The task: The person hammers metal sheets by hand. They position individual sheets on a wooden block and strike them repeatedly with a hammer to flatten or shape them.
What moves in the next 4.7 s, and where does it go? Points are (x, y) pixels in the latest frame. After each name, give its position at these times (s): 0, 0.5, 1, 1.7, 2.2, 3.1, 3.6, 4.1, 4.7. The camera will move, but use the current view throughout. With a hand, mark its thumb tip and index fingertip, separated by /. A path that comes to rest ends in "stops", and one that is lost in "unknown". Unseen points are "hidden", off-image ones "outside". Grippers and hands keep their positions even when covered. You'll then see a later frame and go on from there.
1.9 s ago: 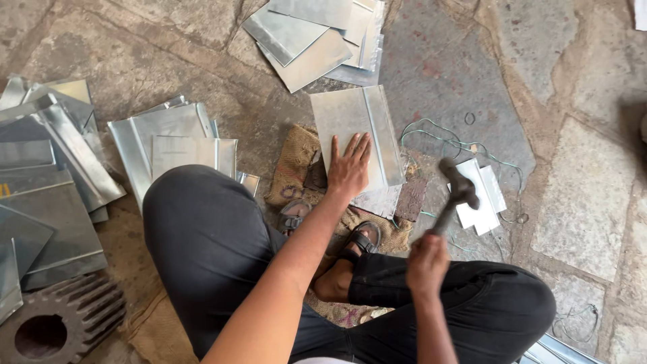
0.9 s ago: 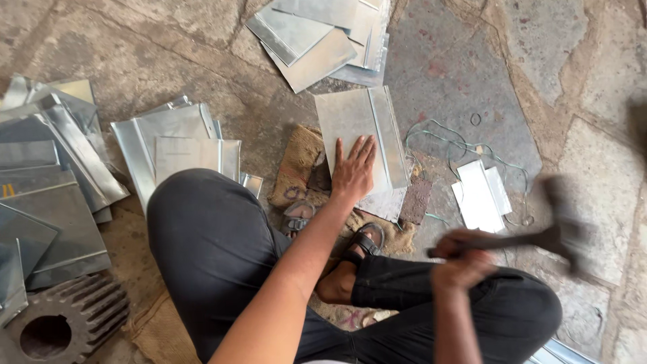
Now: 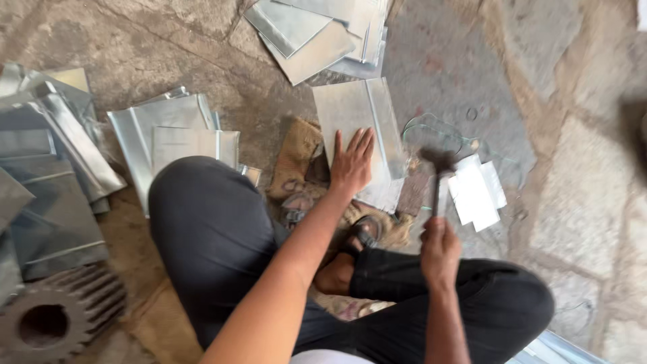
ball-peen hammer: (439, 192) (461, 182) (428, 208) (439, 226) (432, 214) (541, 248) (429, 188) (471, 216) (511, 253)
ribbed metal sheet: (359, 131) (357, 143) (356, 140) (344, 163) (349, 162) (347, 176) stops
left hand: (361, 167)/(371, 142) (359, 168)/(372, 143) (357, 167)/(368, 142) (370, 170)/(358, 144) (386, 196)/(372, 159) (370, 177)/(364, 152) stops
right hand: (433, 232)/(420, 243) (457, 215)/(436, 225) (424, 231)/(413, 244) (434, 233)/(422, 243) (429, 231)/(416, 240) (506, 272)/(486, 257) (421, 216)/(412, 224) (452, 232)/(441, 227) (471, 248)/(449, 243)

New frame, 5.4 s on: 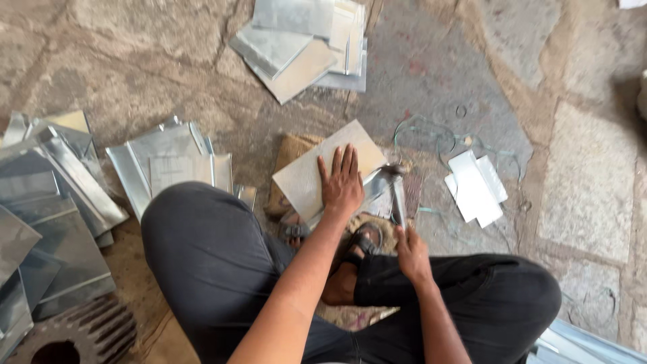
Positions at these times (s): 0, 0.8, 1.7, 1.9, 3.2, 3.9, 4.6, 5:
ball-peen hammer: (398, 200) (437, 185) (495, 206) (413, 190) (414, 203) (424, 220) (440, 217) (449, 193)
ribbed metal sheet: (337, 175) (338, 175) (339, 176) (337, 178) (338, 179) (369, 154) (367, 179) (348, 183)
left hand: (359, 176)/(354, 151) (362, 175)/(356, 149) (360, 176)/(355, 151) (361, 176)/(354, 151) (363, 176)/(357, 151) (372, 161)/(375, 154) (380, 188)/(369, 154) (356, 177)/(350, 153)
right hand: (416, 226)/(408, 234) (437, 221)/(427, 230) (466, 224)/(444, 228) (420, 215)/(411, 227) (418, 229)/(408, 240) (420, 224)/(411, 235) (436, 222)/(425, 228) (431, 231)/(422, 233)

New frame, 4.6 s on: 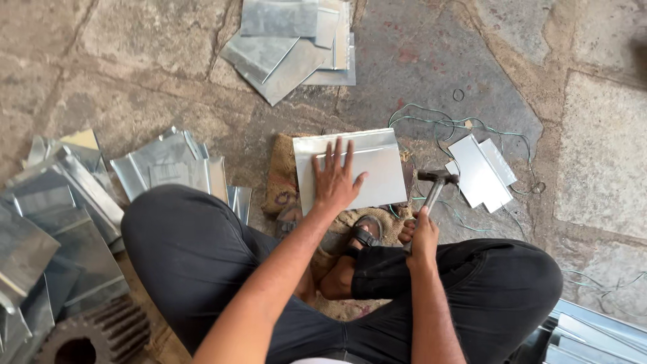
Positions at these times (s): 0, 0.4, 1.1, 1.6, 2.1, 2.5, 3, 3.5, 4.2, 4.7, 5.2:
ball-peen hammer: (429, 202) (427, 175) (555, 271) (431, 157) (392, 176) (476, 189) (476, 187) (464, 174) (383, 187) (390, 178) (457, 183)
ribbed metal sheet: (350, 170) (332, 175) (325, 178) (324, 174) (323, 178) (325, 175) (325, 176) (325, 176) (324, 179) (328, 167) (328, 181)
left hand: (364, 177)/(350, 145) (339, 168)/(332, 146) (334, 159)/(325, 137) (336, 158)/(328, 136) (339, 159)/(328, 137) (340, 161)/(331, 138) (341, 159)/(333, 137) (342, 160)/(333, 137) (343, 164)/(334, 142) (297, 157)/(270, 148) (342, 141)/(322, 105)
right hand: (424, 208)/(414, 214) (410, 215)/(403, 219) (521, 272)/(504, 236) (427, 204)/(416, 215) (395, 210)/(394, 220) (429, 207)/(419, 214) (433, 211)/(424, 213) (423, 209)/(412, 215) (384, 216)/(386, 223) (391, 205)/(383, 215) (429, 209)/(424, 221)

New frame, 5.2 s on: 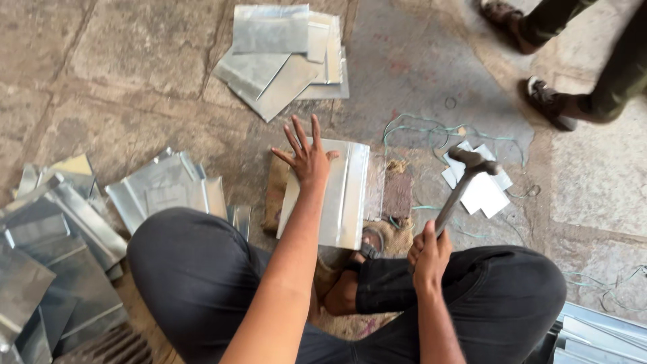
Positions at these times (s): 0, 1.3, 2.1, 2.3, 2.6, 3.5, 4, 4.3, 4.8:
ball-peen hammer: (457, 194) (383, 201) (405, 189) (568, 270) (462, 213) (423, 167) (400, 179) (423, 170) (360, 197)
ribbed metal sheet: (326, 194) (313, 183) (301, 158) (298, 161) (300, 162) (297, 156) (297, 162) (294, 158) (318, 159)
left hand: (338, 153)/(316, 117) (350, 166)/(350, 144) (274, 138)/(250, 147) (272, 139)/(250, 150) (273, 139)/(251, 149) (270, 138)/(250, 149) (266, 135)/(246, 146) (266, 135)/(247, 148) (284, 145)/(270, 137)
right hand: (430, 222)/(426, 233) (381, 229)/(381, 246) (407, 234)/(398, 244) (538, 260)/(510, 250) (401, 236)/(402, 236) (417, 220)/(408, 233) (395, 207)/(390, 225) (403, 208)/(392, 221) (366, 222)/(364, 229)

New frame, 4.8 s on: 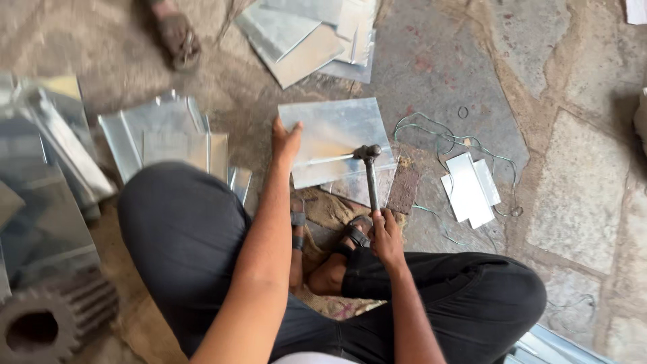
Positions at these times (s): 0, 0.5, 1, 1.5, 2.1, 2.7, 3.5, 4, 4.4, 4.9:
ball-peen hammer: (372, 186) (438, 172) (400, 193) (376, 190) (381, 188) (387, 179) (387, 196) (385, 194) (389, 213) (394, 238)
ribbed metal sheet: (336, 142) (337, 137) (338, 138) (294, 8) stops
ribbed metal sheet with folded edge: hidden hidden hidden (128, 130) (128, 130) (171, 156) (98, 109) (310, 110) (343, 172) (343, 193)
left hand: (300, 123)/(286, 112) (304, 126)/(280, 117) (297, 127)/(278, 120) (348, 132)/(343, 125) (203, 161)/(196, 138) (133, 200)/(119, 205) (111, 159)/(95, 162) (288, 125)/(279, 125) (349, 201)/(340, 203) (363, 177)/(340, 145)
right hand: (375, 211)/(371, 217) (419, 210)/(409, 209) (394, 219)/(393, 222) (373, 216)/(374, 225) (376, 219)/(383, 221) (381, 209)/(388, 213) (381, 222)/(386, 213) (386, 212)/(393, 205) (383, 208)/(380, 203) (396, 220)/(390, 208)

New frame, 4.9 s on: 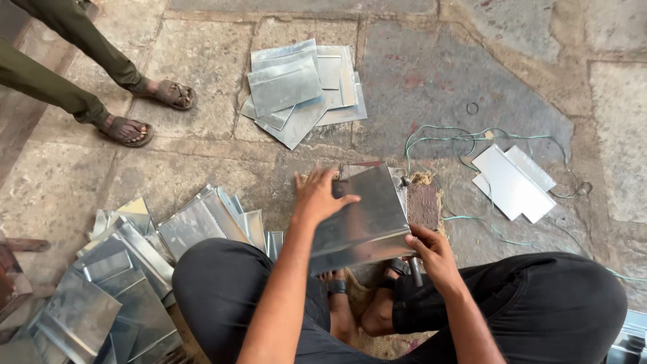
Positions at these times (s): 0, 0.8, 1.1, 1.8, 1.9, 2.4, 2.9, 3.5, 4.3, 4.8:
ball-peen hammer: (411, 253) (404, 216) (403, 211) (399, 223) (405, 213) (378, 230) (515, 280) (528, 267) (545, 264) (537, 220)
ribbed metal sheet with folded edge: (356, 218) (342, 173) (350, 164) (349, 155) (348, 156) (348, 147) (353, 156) (355, 155) (358, 156) (360, 159)
left hand: (359, 199)/(335, 176) (321, 176)/(300, 164) (329, 171)/(302, 171) (327, 158)/(303, 166) (327, 158)/(303, 166) (325, 152)/(305, 164) (328, 155)/(306, 164) (328, 154)/(309, 167) (329, 156)/(312, 168) (330, 156)/(314, 171)
right hand: (407, 234)/(402, 223) (394, 236)/(396, 231) (392, 234)/(394, 228) (398, 246)/(396, 259) (410, 242)/(406, 260) (387, 248)/(391, 257) (461, 246)/(449, 243) (469, 264)/(459, 239) (465, 246)/(461, 232) (498, 250)/(472, 238)

